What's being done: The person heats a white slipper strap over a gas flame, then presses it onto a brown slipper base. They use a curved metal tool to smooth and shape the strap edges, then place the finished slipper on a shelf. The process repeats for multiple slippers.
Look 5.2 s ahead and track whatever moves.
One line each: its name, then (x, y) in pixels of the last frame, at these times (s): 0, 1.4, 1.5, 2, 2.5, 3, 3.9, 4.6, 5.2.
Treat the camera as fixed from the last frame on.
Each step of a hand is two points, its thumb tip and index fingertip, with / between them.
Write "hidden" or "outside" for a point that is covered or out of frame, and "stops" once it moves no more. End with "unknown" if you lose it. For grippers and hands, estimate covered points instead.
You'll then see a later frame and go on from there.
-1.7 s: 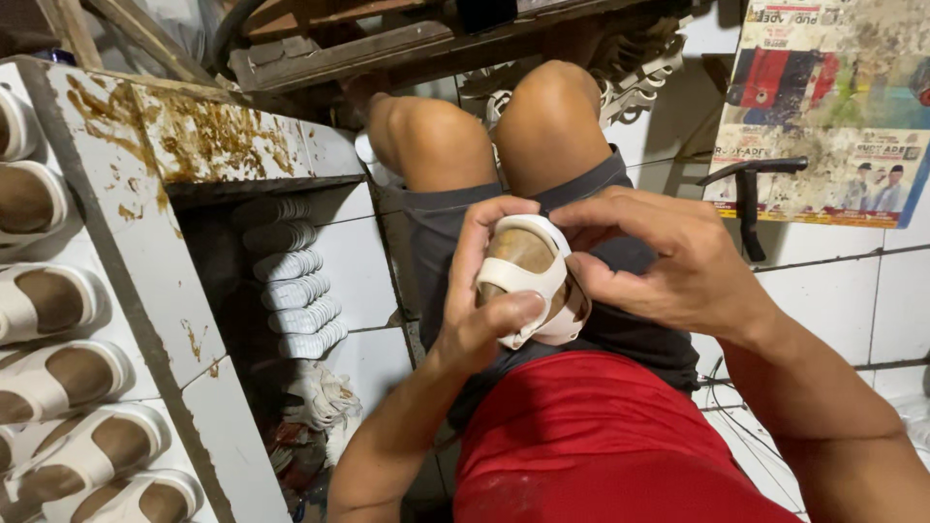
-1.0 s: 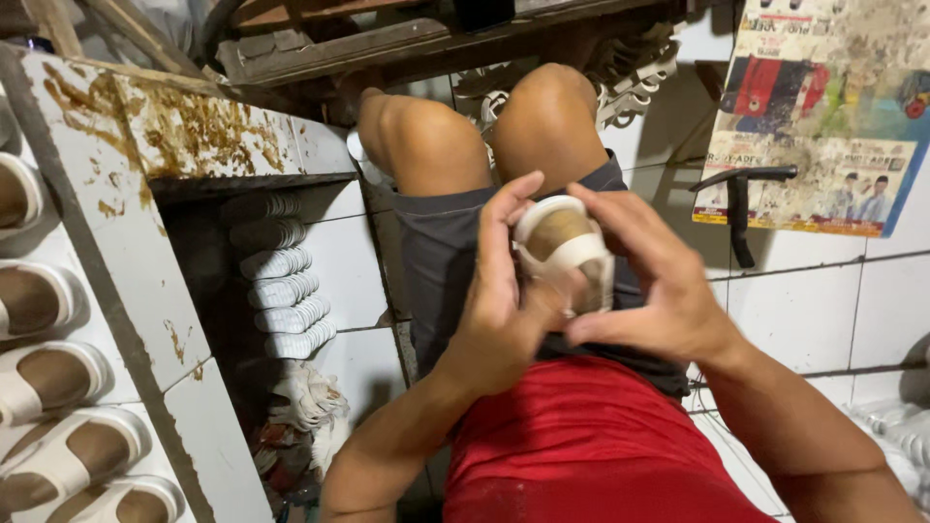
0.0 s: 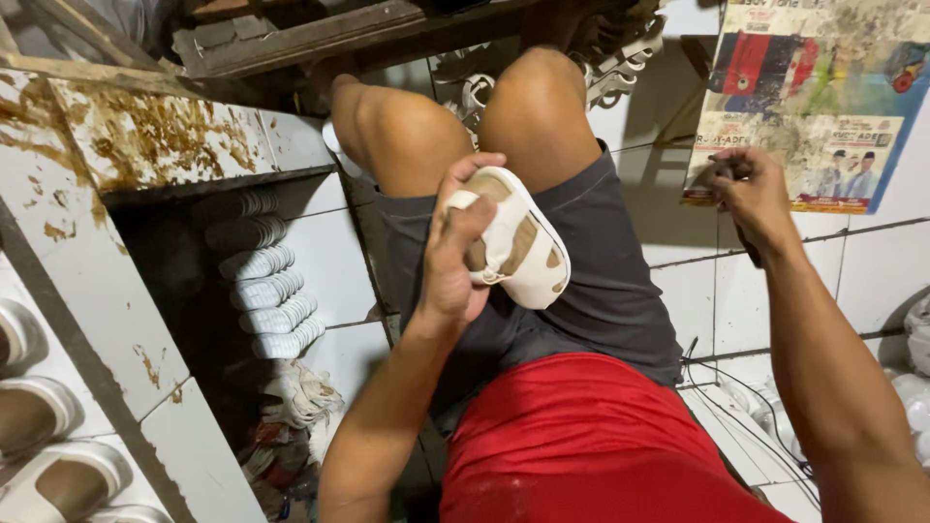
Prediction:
white sandal with white sole on a wooden last: (511, 237) (506, 235) (505, 233) (498, 233) (557, 310) (535, 256) (510, 253) (509, 244) (501, 233)
dark curved metal cobbler's hammer: (735, 196) (654, 221) (656, 235) (659, 265) (733, 248) (658, 167) (640, 215) (653, 264) (635, 262)
left hand: (486, 203)/(493, 156) (471, 210)/(488, 163) (468, 207)/(483, 160) (442, 199)/(469, 161) (523, 248)/(557, 246) (559, 287)/(535, 228) (493, 212)/(520, 215) (489, 207)/(519, 205) (507, 217)/(506, 193)
right hand: (694, 162)/(706, 143) (610, 251)/(575, 235) (611, 260)/(576, 244) (626, 276)/(586, 254) (692, 234)/(631, 222) (625, 211)/(577, 215) (589, 257)/(561, 233) (606, 282)/(580, 265) (576, 273)/(558, 247)

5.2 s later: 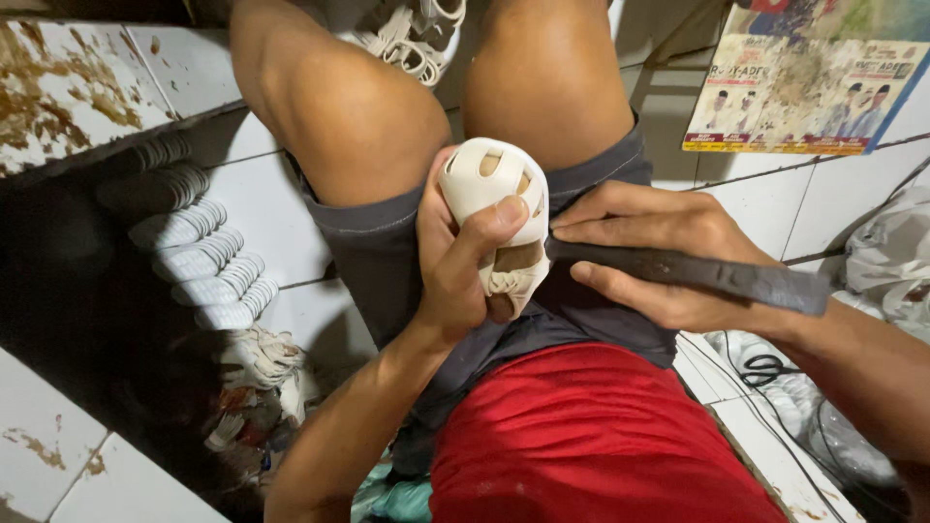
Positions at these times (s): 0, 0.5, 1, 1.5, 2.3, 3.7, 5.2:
white sandal with white sole on a wooden last: (497, 221) (497, 221) (501, 226) (505, 235) (541, 227) (448, 129) (465, 190)
dark curved metal cobbler's hammer: (680, 273) (682, 222) (676, 209) (701, 183) (751, 167) (740, 244) (691, 188)
left hand: (507, 203)/(500, 163) (493, 188)/(502, 154) (497, 192)/(502, 158) (521, 217)/(511, 177) (573, 253)/(539, 199) (472, 122)/(420, 74) (518, 214)/(409, 136)
right hand: (590, 268)/(568, 234) (598, 233)/(569, 205) (601, 211)/(571, 181) (619, 205)/(581, 180) (638, 220)/(591, 199) (630, 198)/(594, 156) (599, 206)/(571, 180)

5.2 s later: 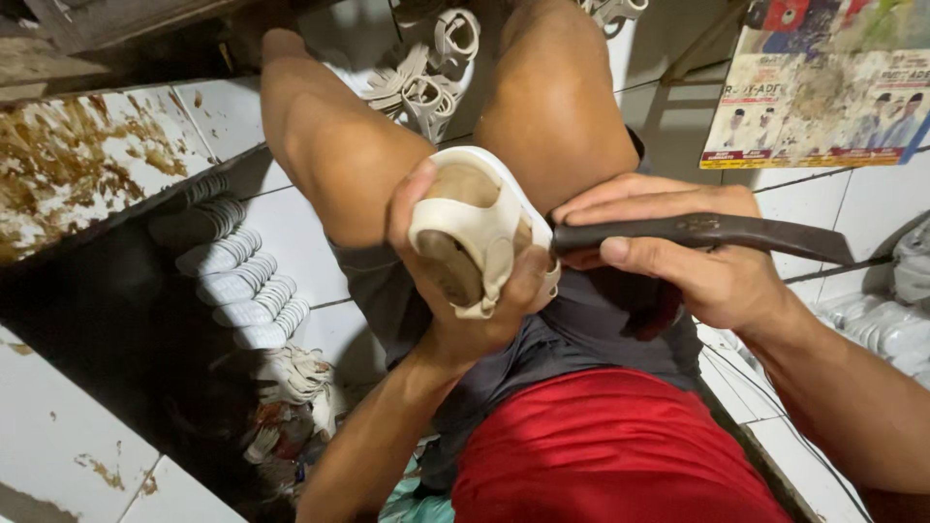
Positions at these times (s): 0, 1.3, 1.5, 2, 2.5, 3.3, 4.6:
white sandal with white sole on a wooden last: (480, 232) (502, 244) (500, 249) (502, 253) (566, 268) (641, 266) (491, 126)
dark curved metal cobbler's hammer: (695, 238) (704, 217) (704, 206) (695, 216) (768, 85) (751, 98) (751, 98)
left hand: (531, 253)/(425, 186) (519, 251)/(503, 171) (489, 244)/(489, 159) (528, 271)/(506, 193) (623, 341)/(543, 171) (699, 345)/(653, 178) (508, 159)/(481, 43)
right hand: (610, 245)/(581, 219) (593, 249)/(568, 225) (605, 257)/(569, 232) (600, 236)/(565, 211) (713, 66)/(727, 14) (622, 314)/(698, 249) (534, 179)/outside

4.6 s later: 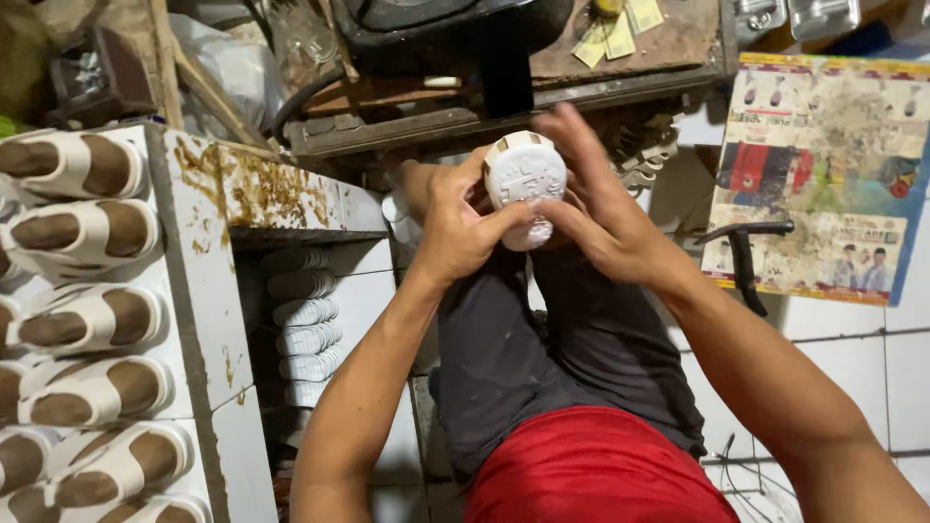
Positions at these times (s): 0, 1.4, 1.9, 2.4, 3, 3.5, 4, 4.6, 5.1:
white sandal with white sole on a wooden last: (525, 186) (575, 282) (586, 306) (602, 309) (714, 222) (849, 242) (867, 209) (795, 145) (609, 248)
left hand: (532, 207)/(524, 151) (592, 333)/(551, 242) (586, 339)/(537, 284) (582, 359)/(560, 287) (529, 327)/(497, 244) (509, 311)/(502, 267) (508, 295)/(506, 260) (584, 275)/(586, 241) (645, 327)/(620, 194)
right hand: (544, 210)/(562, 114) (595, 306)/(627, 268) (626, 329)/(637, 307) (645, 334)/(629, 320) (727, 266)/(760, 254) (849, 244)/(882, 249) (902, 220)/(851, 199) (833, 195)/(775, 166) (654, 270)/(581, 250)

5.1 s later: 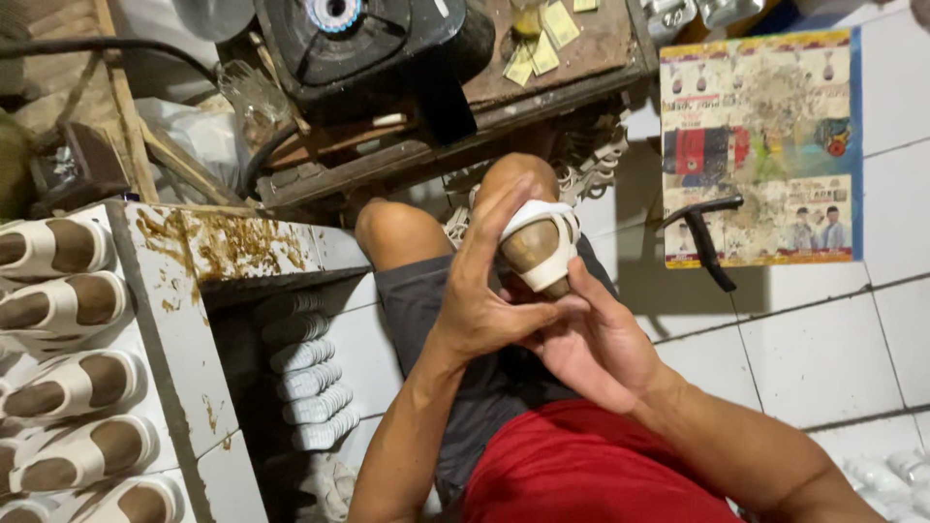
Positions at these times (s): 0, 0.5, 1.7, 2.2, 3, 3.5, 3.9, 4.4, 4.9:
white sandal with white sole on a wooden last: (539, 245) (499, 241) outside outside outside hidden hidden hidden hidden
white-strapped sandal with bare brown base: hidden hidden hidden hidden hidden (392, 379) (650, 134) (695, 106) (596, 94)
white rubber sole: hidden hidden hidden hidden hidden hidden (363, 246) (385, 247) (347, 209)
left hand: (578, 312)/(525, 196) (538, 325)/(426, 226) outside outside unknown
right hand: (580, 259)/(520, 252) (510, 314)/(512, 265) (451, 211)/(433, 200) (457, 229)/(452, 223) (467, 241)/(449, 216) (437, 428)/(394, 335) (677, 99)/(637, 102) (737, 75)/(680, 93) (647, 38)/(589, 66)

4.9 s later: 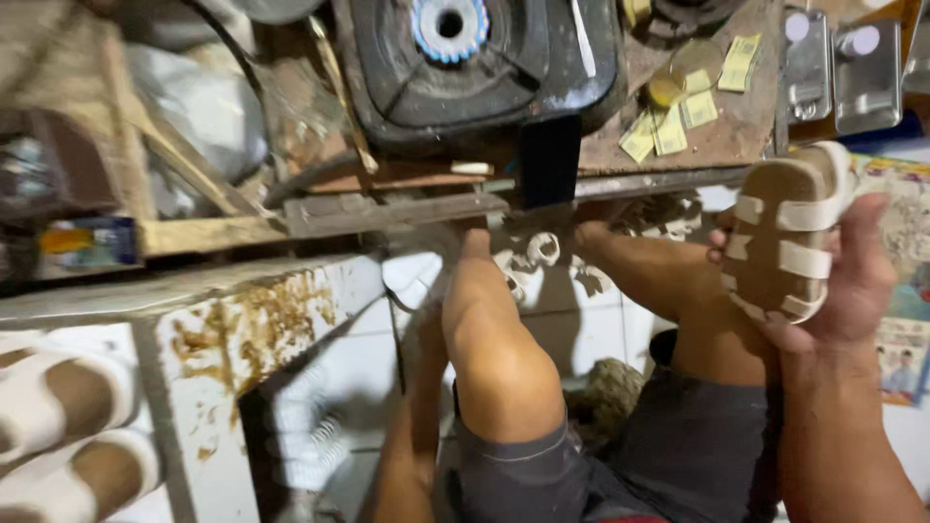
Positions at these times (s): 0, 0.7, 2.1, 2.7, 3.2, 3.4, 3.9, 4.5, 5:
white-strapped sandal with bare brown base: (785, 235) (662, 232) (647, 233) (639, 240) (656, 231) (639, 160) outside outside (585, 110)
white rubber sole: (392, 244) (326, 149) outside (365, 2) outside outside (288, 1) (245, 93) (356, 139)
left hand: (439, 290)/(430, 283) (353, 168)/(312, 114) outside outside (471, 11)/outside (466, 16)/outside (330, 36)/outside (163, 72)/(190, 25) (250, 140)/(294, 53)
right hand: (892, 203)/(783, 197) (715, 200)/(638, 194) (710, 195)/(627, 183) (688, 207)/(618, 202) (696, 190)/(630, 189) (667, 119)/(628, 126) outside outside (616, 46)/(547, 69)

